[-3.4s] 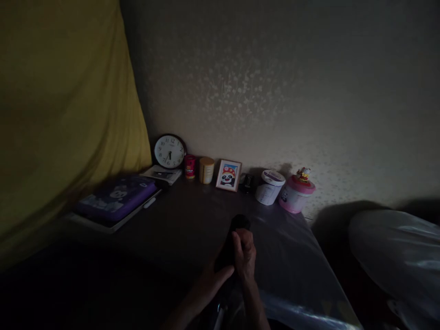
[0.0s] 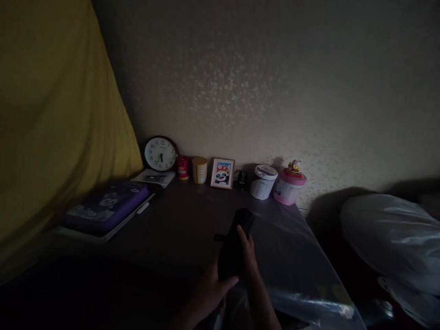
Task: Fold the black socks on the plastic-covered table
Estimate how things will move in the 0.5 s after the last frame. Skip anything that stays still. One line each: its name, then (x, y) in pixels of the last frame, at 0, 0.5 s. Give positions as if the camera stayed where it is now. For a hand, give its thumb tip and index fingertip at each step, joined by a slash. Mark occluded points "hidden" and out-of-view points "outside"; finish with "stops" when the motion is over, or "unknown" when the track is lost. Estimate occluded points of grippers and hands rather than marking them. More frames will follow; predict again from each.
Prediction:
left hand: (234, 276)/(228, 249) (217, 276)/(218, 243)

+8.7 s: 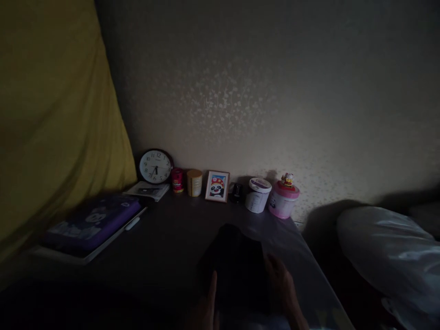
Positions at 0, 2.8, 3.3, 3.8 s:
black fabric bundle with strap: (234, 270) (227, 264) (227, 262) (232, 264)
right hand: (266, 259)/(263, 255) (222, 244)/(217, 244) (229, 247)/(223, 244) (259, 262)/(256, 260)

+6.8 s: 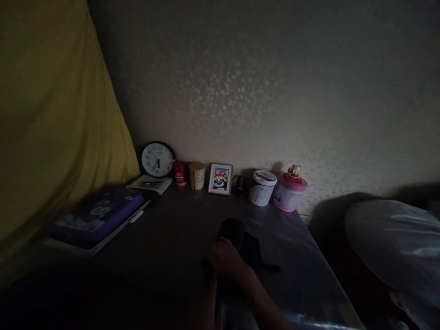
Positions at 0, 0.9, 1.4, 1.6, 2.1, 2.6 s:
black fabric bundle with strap: (235, 255) (232, 262) (231, 260) (227, 259) (224, 259) (222, 258)
left hand: (219, 306)/(215, 290) (219, 303)/(215, 265) (216, 301)/(213, 263) (216, 303)/(213, 264) (215, 304)/(207, 264) (215, 304)/(216, 264)
right hand: (209, 256)/(209, 264) (262, 253)/(257, 253) (245, 241)/(245, 237) (233, 234)/(236, 228) (221, 235)/(224, 227) (221, 245)/(214, 243)

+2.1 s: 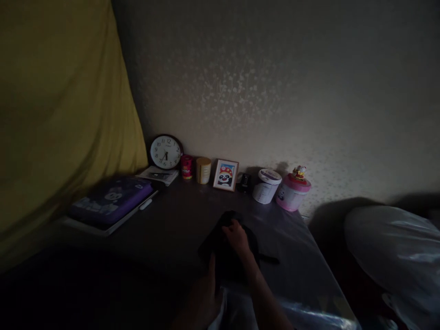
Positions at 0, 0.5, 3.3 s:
black fabric bundle with strap: (227, 250) (226, 249) (236, 253)
left hand: (218, 289)/(212, 253) (218, 289)/(220, 253) (219, 281)/(211, 258)
right hand: (225, 228)/(228, 221) (226, 236)/(220, 234) (264, 245)/(258, 245)

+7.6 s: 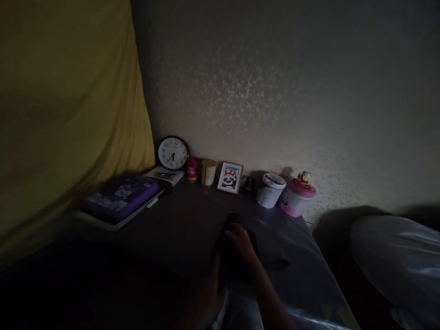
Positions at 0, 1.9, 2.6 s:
right hand: (227, 231)/(228, 225) (260, 238)/(256, 241) (251, 234)/(247, 235)

